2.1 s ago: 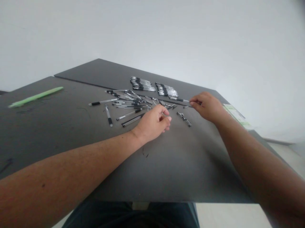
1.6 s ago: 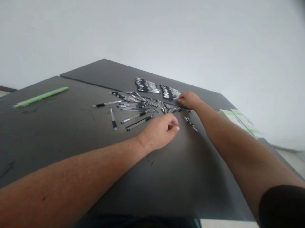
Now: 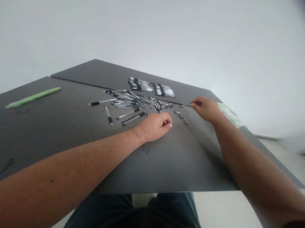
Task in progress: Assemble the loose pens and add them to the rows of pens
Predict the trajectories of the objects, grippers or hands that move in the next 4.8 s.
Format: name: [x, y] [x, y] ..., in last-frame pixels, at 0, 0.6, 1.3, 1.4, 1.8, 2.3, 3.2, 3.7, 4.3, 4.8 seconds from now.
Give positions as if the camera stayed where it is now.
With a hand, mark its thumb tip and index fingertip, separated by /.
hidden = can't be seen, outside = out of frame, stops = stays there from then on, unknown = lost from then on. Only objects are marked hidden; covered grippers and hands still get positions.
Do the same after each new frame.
clear pen barrel with black grip: [129, 113] [129, 113] [145, 113] [145, 114] [146, 109] [174, 119] [179, 115] [177, 117] stops
thin black ink refill: [134, 118] [134, 118] [134, 118] [134, 118] [134, 118] [134, 118] [144, 111] [147, 108] [164, 113] [161, 102]
left hand: [169, 126]/[170, 127] [168, 127]/[168, 128] [139, 114]/[140, 113] [139, 115]/[140, 114] [139, 111]/[142, 107] [169, 119]/[166, 112] [143, 111]/[141, 111] [144, 110]/[144, 112] [165, 102]/[164, 102] [159, 85]/[153, 93]
right hand: [192, 105]/[190, 105] [187, 112]/[185, 111] [188, 113]/[185, 111] [188, 113]/[185, 111] [188, 112]/[185, 110] [174, 124]/[171, 108] [176, 121]/[171, 115] [175, 123]/[169, 117] [176, 123]/[173, 123] [177, 122]/[173, 123]

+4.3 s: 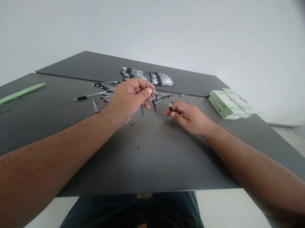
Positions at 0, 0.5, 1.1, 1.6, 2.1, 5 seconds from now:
clear pen barrel with black grip: [171, 109] [171, 110] [169, 111] [169, 112] [170, 109] [192, 93]
thin black ink refill: [154, 103] [150, 91] [151, 94] [152, 95] [159, 100] hidden
left hand: [154, 90]/[153, 91] [143, 68]/[139, 80] [143, 71]/[140, 79] [142, 74]/[140, 78] [156, 93]/[152, 92] [150, 109]/[152, 109]
right hand: [171, 114]/[168, 115] [172, 114]/[169, 115] [171, 116]/[167, 116] [170, 116]/[167, 116] [171, 114]/[167, 114] [188, 93]/[185, 93]

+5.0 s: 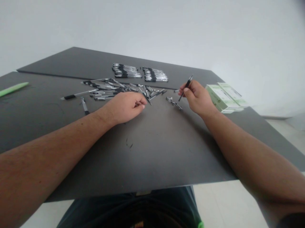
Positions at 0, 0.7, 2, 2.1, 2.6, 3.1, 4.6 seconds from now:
clear pen barrel with black grip: [185, 89] [187, 85] [183, 87] [183, 89] [168, 102] [166, 107] [162, 110]
small silver pen tip: hidden [171, 102] [155, 114] [153, 112] [150, 103] [151, 103] [153, 110]
left hand: [143, 107]/[146, 106] [170, 103]/[171, 102] [154, 116]/[153, 116] [151, 113]/[151, 113] [147, 103]/[148, 102] [148, 104]/[150, 104] [151, 109]/[152, 111]
right hand: [182, 89]/[179, 89] [187, 87]/[184, 86] [182, 89]/[180, 90] [181, 90]/[178, 91] [169, 107]/[166, 107] [169, 110]/[163, 109] [166, 110]/[159, 109]

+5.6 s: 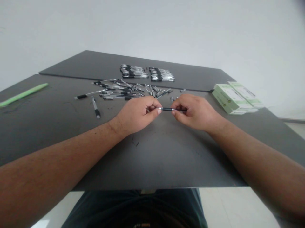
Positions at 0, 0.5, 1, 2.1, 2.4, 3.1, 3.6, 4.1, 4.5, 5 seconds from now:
clear pen barrel with black grip: [171, 110] [170, 111] [170, 111] [170, 110] [169, 110] [169, 110] [169, 111] [177, 96] [191, 83] [189, 83]
small silver pen tip: [161, 109] [161, 110] [161, 109] [161, 108] [161, 108] [161, 109] [161, 109] [169, 90] [186, 72] [184, 73]
left hand: [159, 110]/[160, 110] [159, 111]/[159, 112] [159, 110]/[159, 110] [158, 110]/[159, 112] [158, 110]/[159, 111] [159, 110]/[158, 112] [159, 110]/[158, 113] [150, 105]/[151, 105] [138, 95]/[139, 95] [168, 98]/[170, 99]
right hand: [174, 112]/[173, 112] [172, 111]/[173, 115] [172, 113]/[173, 115] [171, 113]/[173, 113] [172, 110]/[176, 117] [173, 114]/[174, 114] [173, 114]/[175, 118] [177, 100]/[179, 103] [189, 84]/[189, 89] [190, 85]/[190, 89]

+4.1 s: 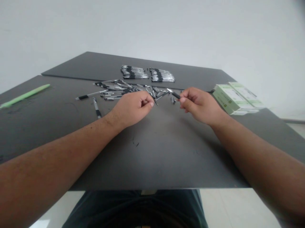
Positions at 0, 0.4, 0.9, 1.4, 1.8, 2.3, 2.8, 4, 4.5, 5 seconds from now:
clear pen barrel with black grip: [177, 96] [197, 83] [208, 82] [210, 83] [207, 81] [179, 96] [173, 101] [170, 105] [169, 106] [168, 107]
small silver pen tip: [169, 91] [186, 72] [185, 74] [184, 74] [185, 74] [170, 95] [167, 101] hidden hidden hidden
clear pen cap with black clip: [173, 101] [173, 101] [174, 101] [172, 98] [161, 97] [155, 96] [156, 100] [158, 105] stops
left hand: [151, 105]/[151, 106] [139, 96]/[139, 95] [169, 98]/[171, 99] [168, 100]/[166, 100] [157, 102]/[156, 99] [150, 99]/[151, 97] [152, 103]/[155, 100] [156, 107]/[158, 104] stops
right hand: [178, 101]/[180, 103] [190, 85]/[189, 89] [190, 86]/[190, 90] [190, 86]/[190, 88] [189, 85]/[190, 89] [182, 101]/[182, 101] [180, 104]/[178, 105] [179, 108]/[173, 107] [178, 108]/[172, 108] [177, 109]/[171, 109]

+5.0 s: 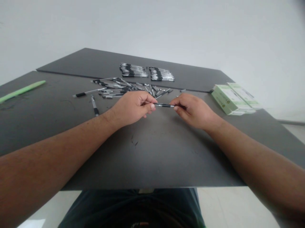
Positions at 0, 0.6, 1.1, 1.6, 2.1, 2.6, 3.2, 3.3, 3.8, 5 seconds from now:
clear pen barrel with black grip: [167, 106] [162, 96] [162, 96] [164, 100] [176, 82] [163, 81] [159, 80] [159, 80] [162, 80] [162, 80]
clear pen cap with black clip: [155, 104] [147, 95] [147, 95] [152, 99] hidden hidden hidden hidden hidden hidden
left hand: [154, 107]/[156, 105] [148, 95]/[147, 96] [149, 87]/[143, 104] [151, 98]/[151, 100] [154, 102]/[153, 104] [154, 105]/[154, 107] [156, 106]/[156, 108] [155, 106]/[155, 108] [156, 109]/[157, 112] [113, 86]/[117, 86]
right hand: [176, 108]/[170, 108] [180, 102]/[174, 100] [179, 99]/[173, 97] [177, 104]/[172, 103] [186, 84]/[183, 84] [169, 83]/[169, 81] [163, 81]/[164, 80] [164, 80]/[165, 80] [196, 84]/[194, 84] [194, 99]/[192, 98]

